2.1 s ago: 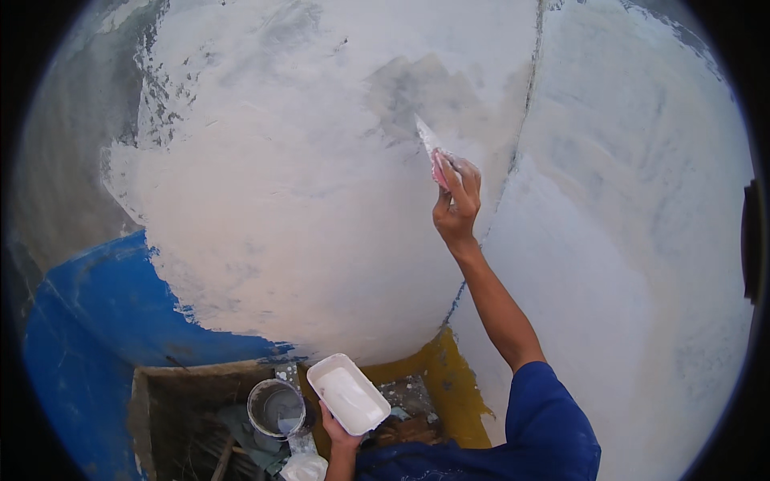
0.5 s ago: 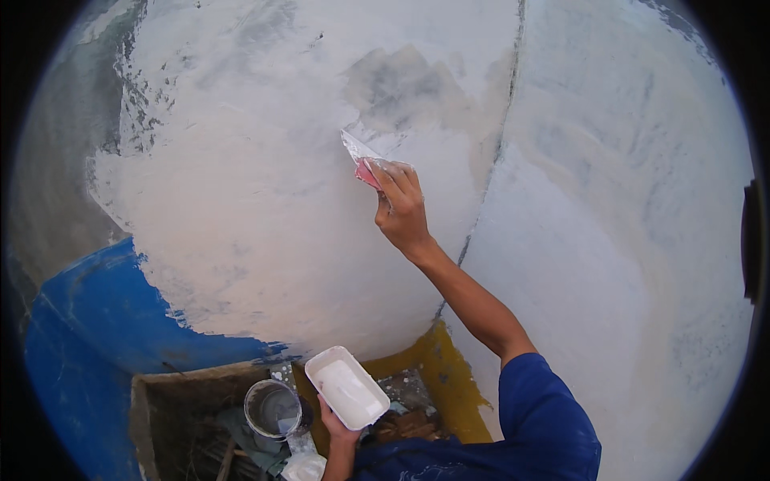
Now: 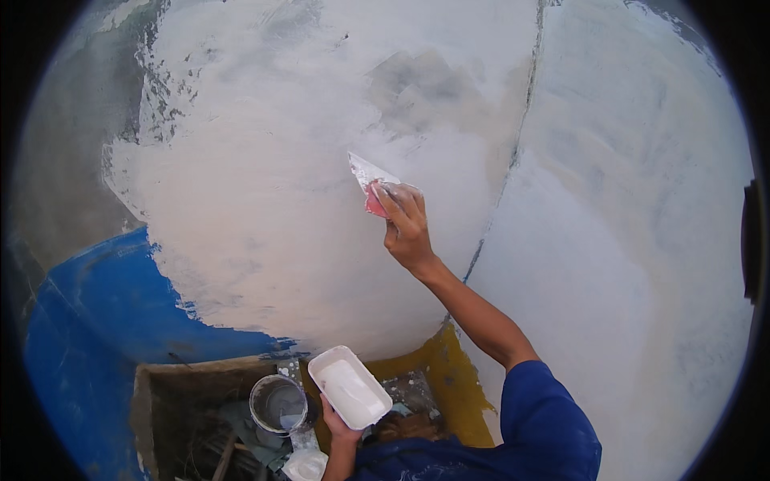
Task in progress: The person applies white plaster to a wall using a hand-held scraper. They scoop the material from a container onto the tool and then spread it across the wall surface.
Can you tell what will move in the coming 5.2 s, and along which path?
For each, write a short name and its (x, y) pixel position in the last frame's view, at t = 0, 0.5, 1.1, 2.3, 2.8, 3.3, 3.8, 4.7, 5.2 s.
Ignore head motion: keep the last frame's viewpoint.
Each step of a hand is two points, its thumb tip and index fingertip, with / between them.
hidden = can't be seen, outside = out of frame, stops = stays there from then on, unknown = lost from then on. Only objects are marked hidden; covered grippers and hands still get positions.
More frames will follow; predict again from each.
red plaster scraper: (378, 186) (437, 119) (397, 170) (423, 109) (376, 132) (389, 130) (364, 166) (382, 289) (370, 382)
right hand: (396, 207)/(382, 182) (444, 149)/(437, 119) (408, 191)/(400, 165) (426, 139)/(424, 107) (389, 163)/(374, 130) (405, 157)/(392, 128) (390, 185)/(365, 164) (395, 301)/(387, 287) (383, 385)/(381, 368)

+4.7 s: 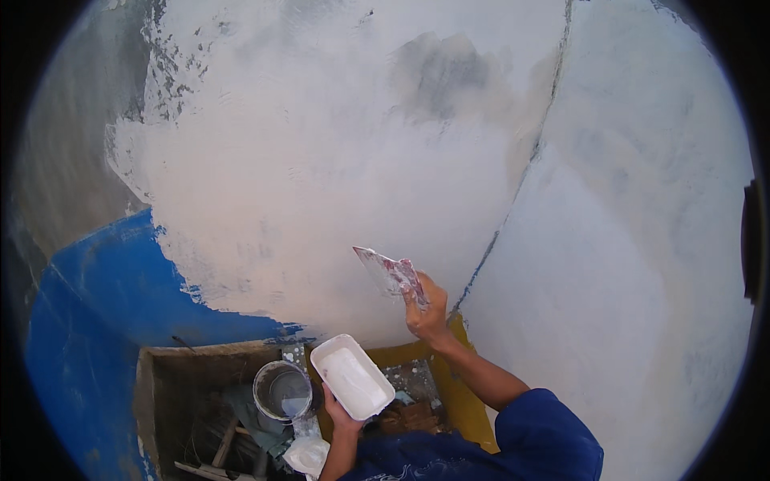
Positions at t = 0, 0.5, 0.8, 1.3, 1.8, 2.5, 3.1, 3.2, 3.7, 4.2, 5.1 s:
red plaster scraper: (393, 275) (377, 371) (380, 364) (373, 375) (390, 381) (439, 85) (521, 103) (457, 123) (451, 84) (511, 50) (464, 75)
white rectangular plaster tub: (353, 378) (362, 379) (369, 378) (374, 377) (372, 374) (369, 374) (368, 374) (367, 374) (366, 377) stops
left hand: (323, 382)/(343, 364) (331, 384)/(353, 364) (339, 383)/(359, 362) (344, 384)/(364, 365) (345, 379)/(368, 363) unknown
right hand: (406, 287)/(398, 273) (389, 375)/(388, 357) (390, 375)/(385, 353) (385, 385)/(379, 368) (400, 374)/(388, 366) (424, 119)/(427, 83) (512, 118)/(519, 101) (454, 140)/(459, 114) (441, 121)/(441, 87) (518, 68)/(517, 49) (456, 105)/(461, 78)

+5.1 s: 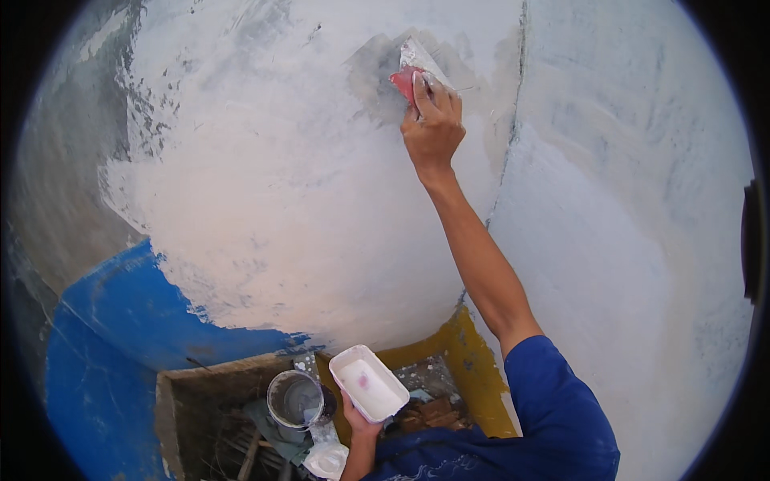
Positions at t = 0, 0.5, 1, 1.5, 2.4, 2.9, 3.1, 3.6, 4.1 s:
red plaster scraper: (417, 73) (487, 89) (440, 117) (495, 98) (460, 137) (424, 138) (481, 140) (386, 137) (416, 143)
right hand: (415, 104)/(414, 77) (488, 103)/(491, 83) (446, 137)/(445, 115) (498, 113)/(495, 92) (464, 156)/(461, 138) (427, 168)/(421, 144) (478, 155)/(481, 136) (396, 162)/(392, 133) (429, 173)/(426, 152)

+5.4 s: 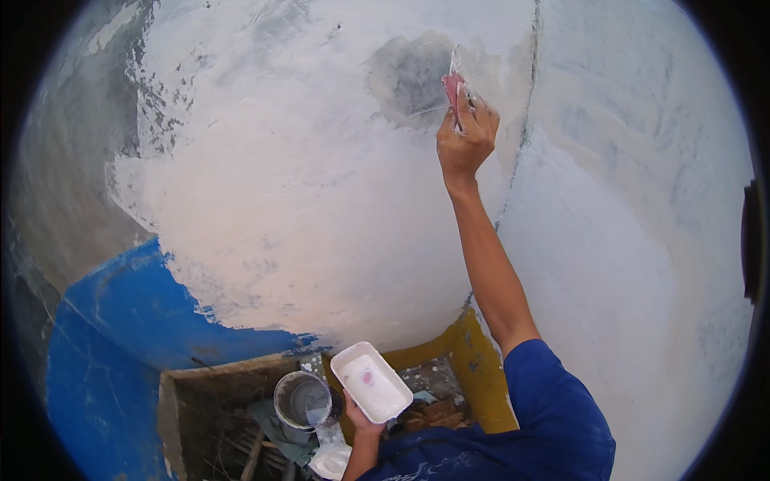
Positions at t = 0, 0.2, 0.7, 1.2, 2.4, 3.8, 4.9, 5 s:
red plaster scraper: (457, 88) (376, 131) (441, 108) (468, 90) (373, 148) (481, 123) (400, 130) (480, 104)
left hand: (344, 387)/(364, 368) (344, 386)/(364, 368) (346, 389)/(367, 371) (342, 392)/(362, 374) (344, 388)/(363, 371) (330, 390)/(349, 373) stops
right hand: (445, 112)/(450, 88) (383, 166)/(378, 139) (437, 126)/(441, 106) (457, 113)/(465, 87) (371, 177)/(371, 152) (475, 139)/(484, 124) (403, 147)/(407, 127) (461, 123)/(470, 106)

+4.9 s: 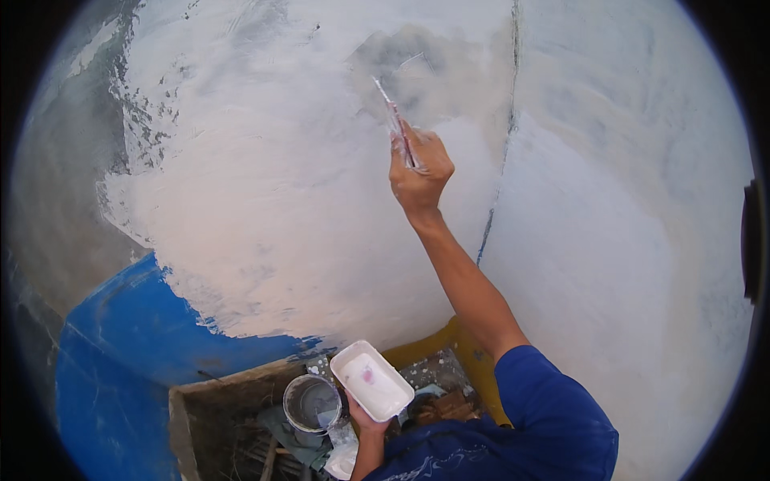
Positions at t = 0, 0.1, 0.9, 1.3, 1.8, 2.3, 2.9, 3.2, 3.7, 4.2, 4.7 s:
red plaster scraper: (396, 123) (474, 92) (380, 89) (480, 52) (347, 121) (460, 96) (351, 178) (396, 124) (522, 48) (329, 127) (342, 164)
right hand: (400, 140)/(403, 119) (457, 113)/(465, 95) (387, 122)/(376, 100) (471, 63)/(475, 47) (363, 150)/(349, 129) (455, 117)/(457, 100) (373, 200)/(362, 181) (395, 164)/(391, 142) (510, 61)/(514, 53) (355, 149)/(341, 132) (358, 187)/(347, 171)

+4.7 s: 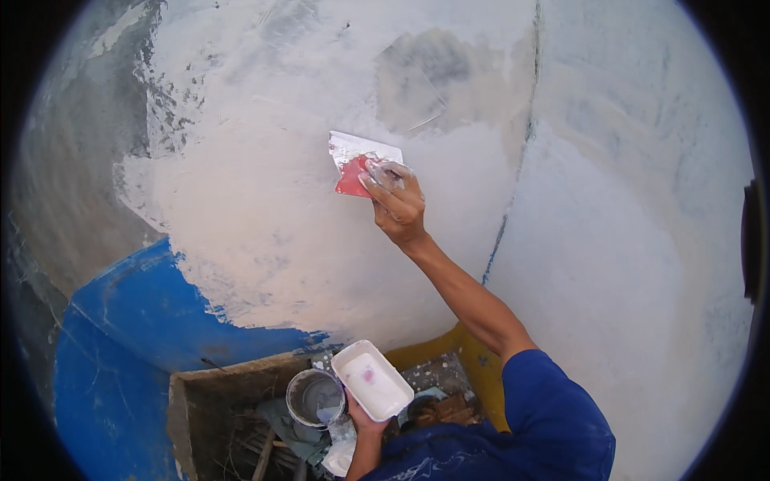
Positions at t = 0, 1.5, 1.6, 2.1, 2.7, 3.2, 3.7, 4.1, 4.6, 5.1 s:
red plaster scraper: (362, 162) (456, 330) (454, 335) (431, 339) (426, 337) (411, 366) (422, 341) (411, 341) (403, 339) (404, 343)
white rectangular plaster tub: (372, 380) (422, 357) (428, 355) (416, 354) (414, 357) (413, 353) (411, 354) (403, 355) stops
left hand: (345, 386)/(364, 368) (391, 359)/(413, 340) (394, 360)/(416, 340) (392, 365)/(407, 343) (388, 367)/(405, 345) (381, 369)/(400, 345) (381, 363)/(402, 340) stops
right hand: (376, 185)/(367, 169) (464, 329)/(464, 310) (459, 338)/(458, 319) (439, 346)/(433, 330) (435, 345)/(423, 326) (423, 361)/(404, 347) (430, 351)/(412, 336) (425, 352)/(414, 338) (415, 351)/(414, 341) (415, 354)/(411, 340)

